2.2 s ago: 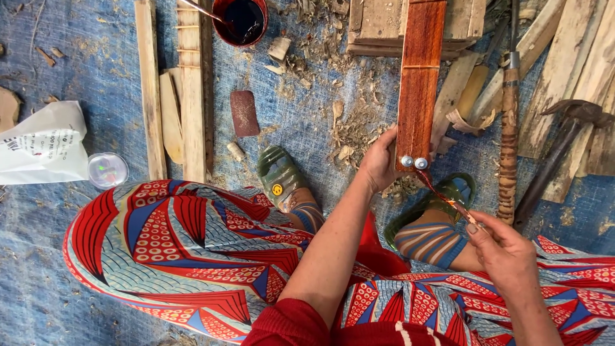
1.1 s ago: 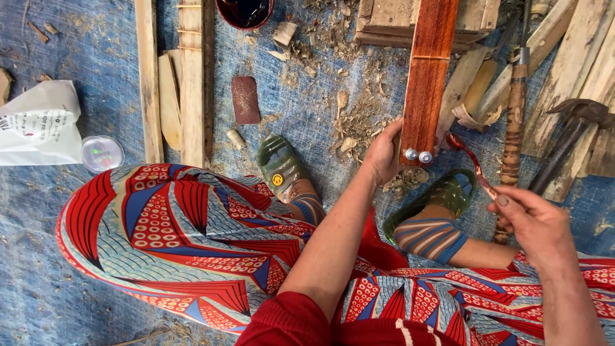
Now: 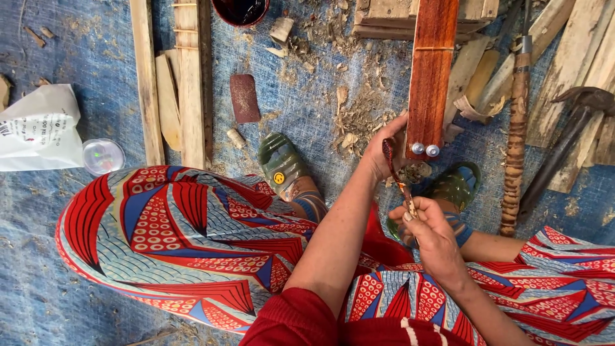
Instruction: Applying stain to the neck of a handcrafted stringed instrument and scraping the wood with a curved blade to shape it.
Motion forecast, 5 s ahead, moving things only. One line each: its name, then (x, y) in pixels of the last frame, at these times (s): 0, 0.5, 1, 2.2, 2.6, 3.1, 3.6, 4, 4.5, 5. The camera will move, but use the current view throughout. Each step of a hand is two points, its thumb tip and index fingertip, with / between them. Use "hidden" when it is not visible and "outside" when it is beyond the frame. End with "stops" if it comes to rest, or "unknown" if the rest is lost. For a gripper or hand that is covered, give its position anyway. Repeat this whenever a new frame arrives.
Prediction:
stain-covered toothbrush: (400, 184) (399, 184) (402, 188) (405, 195) (405, 198) (404, 196) (407, 190) (406, 189) (409, 199) (411, 205)
left hand: (409, 113)/(427, 118) (408, 114)/(425, 121) (409, 113)/(427, 121) (403, 117)/(412, 110) (409, 117)/(423, 117) (407, 117)/(421, 114) (415, 114)/(421, 109) (409, 113)/(418, 109) (408, 118)/(424, 119) (409, 115)/(426, 117)
right hand: (407, 216)/(402, 207) (398, 212)/(400, 199) (394, 212)/(401, 204) (395, 218)/(399, 211) (401, 228)/(400, 220) (399, 226)/(399, 216) (405, 214)/(406, 206) (404, 213)/(405, 205) (407, 227)/(408, 217) (409, 234)/(411, 225)

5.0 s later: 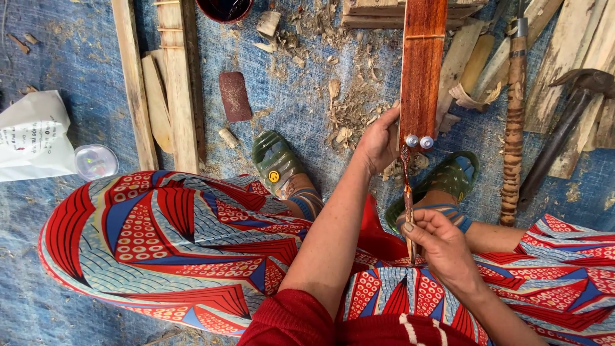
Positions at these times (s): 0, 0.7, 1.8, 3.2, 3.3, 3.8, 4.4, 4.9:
stain-covered toothbrush: (407, 197) (400, 182) (489, 168) (443, 185) (444, 185) (432, 196) (433, 190) (437, 186)
right hand: (406, 227)/(408, 218) (396, 205)/(402, 194) (488, 208)/(491, 183) (457, 215)/(457, 198) (457, 212)/(456, 195) (442, 229)/(438, 213) (448, 214)/(450, 194) (455, 214)/(456, 196)

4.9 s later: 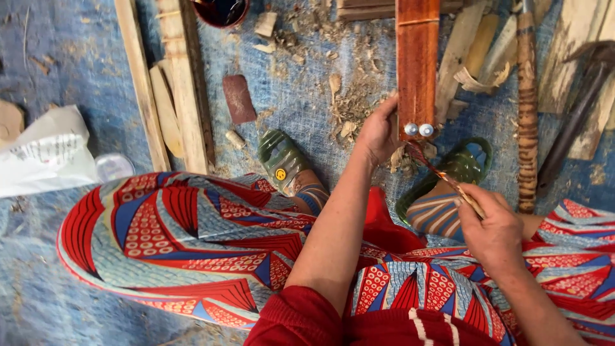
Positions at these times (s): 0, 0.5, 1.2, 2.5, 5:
stain-covered toothbrush: (443, 176) (488, 147) (483, 107) (484, 79) (252, 6)
left hand: (400, 94)/(415, 100) (399, 94)/(410, 100) (399, 95)/(418, 94) (397, 99)/(414, 101) (374, 167)/(378, 180)
right hand: (462, 203)/(463, 185) (506, 169)/(506, 151) (499, 132)/(500, 114) (499, 108)/(503, 90) (273, 23)/(276, 18)

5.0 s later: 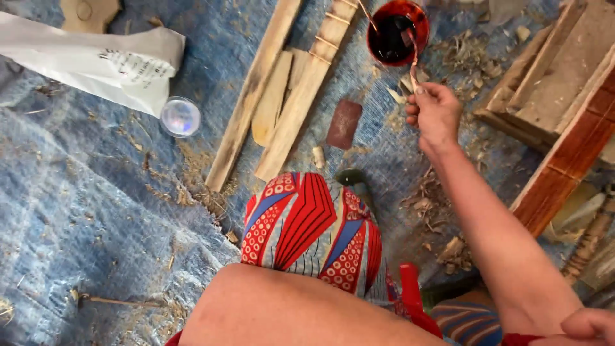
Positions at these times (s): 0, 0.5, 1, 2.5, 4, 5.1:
stain-covered toothbrush: (414, 65) (407, 60) (402, 70) (414, 71) stops
right hand: (420, 89)/(422, 85) (410, 79)/(409, 78) (412, 84)/(409, 91) (543, 248)/(552, 243) outside outside

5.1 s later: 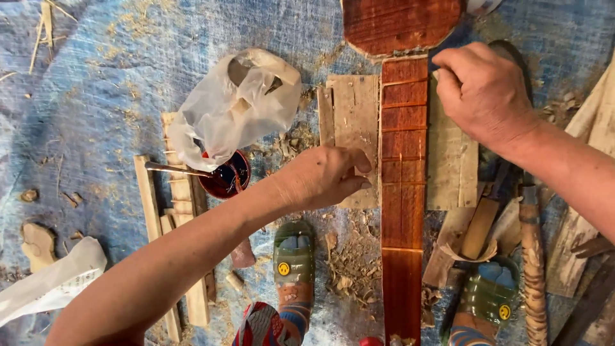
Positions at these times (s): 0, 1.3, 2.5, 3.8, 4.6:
curved sickle with wooden handle: (529, 202) (528, 196) (562, 213) (517, 149) (512, 127)
left hand: (363, 183)/(366, 173) (359, 111)/(359, 113) (418, 78)/(404, 84) (412, 78)/(409, 89) (409, 77)/(407, 89)
right hand: (444, 72)/(436, 58) (517, 198)/(542, 184) (537, 217)/(555, 190) (499, 163)/(519, 139) (499, 144)/(510, 118)

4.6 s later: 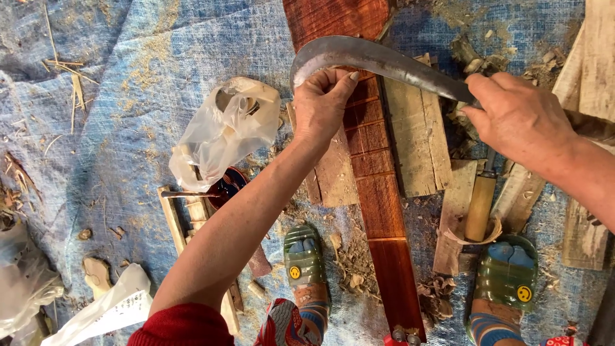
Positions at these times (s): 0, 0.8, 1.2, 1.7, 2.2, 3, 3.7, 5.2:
curved sickle with wooden handle: (477, 100) (495, 103) (494, 106) (484, 104) (516, 107) (483, 109) (480, 107) (537, 121)
left hand: (353, 75)/(353, 86) (349, 73)/(347, 85) (347, 74)/(346, 87) (341, 83)/(338, 97) (354, 77)/(344, 90) (344, 76)/(342, 92) (339, 70)/(333, 91) (372, 86)/(355, 101)
right hand: (468, 118)/(472, 91) (487, 124)/(492, 93) (486, 126)/(492, 103) (473, 125)/(482, 105) (493, 124)/(507, 78) (473, 131)/(482, 96) (474, 128)/(482, 101) (511, 136)/(531, 90)

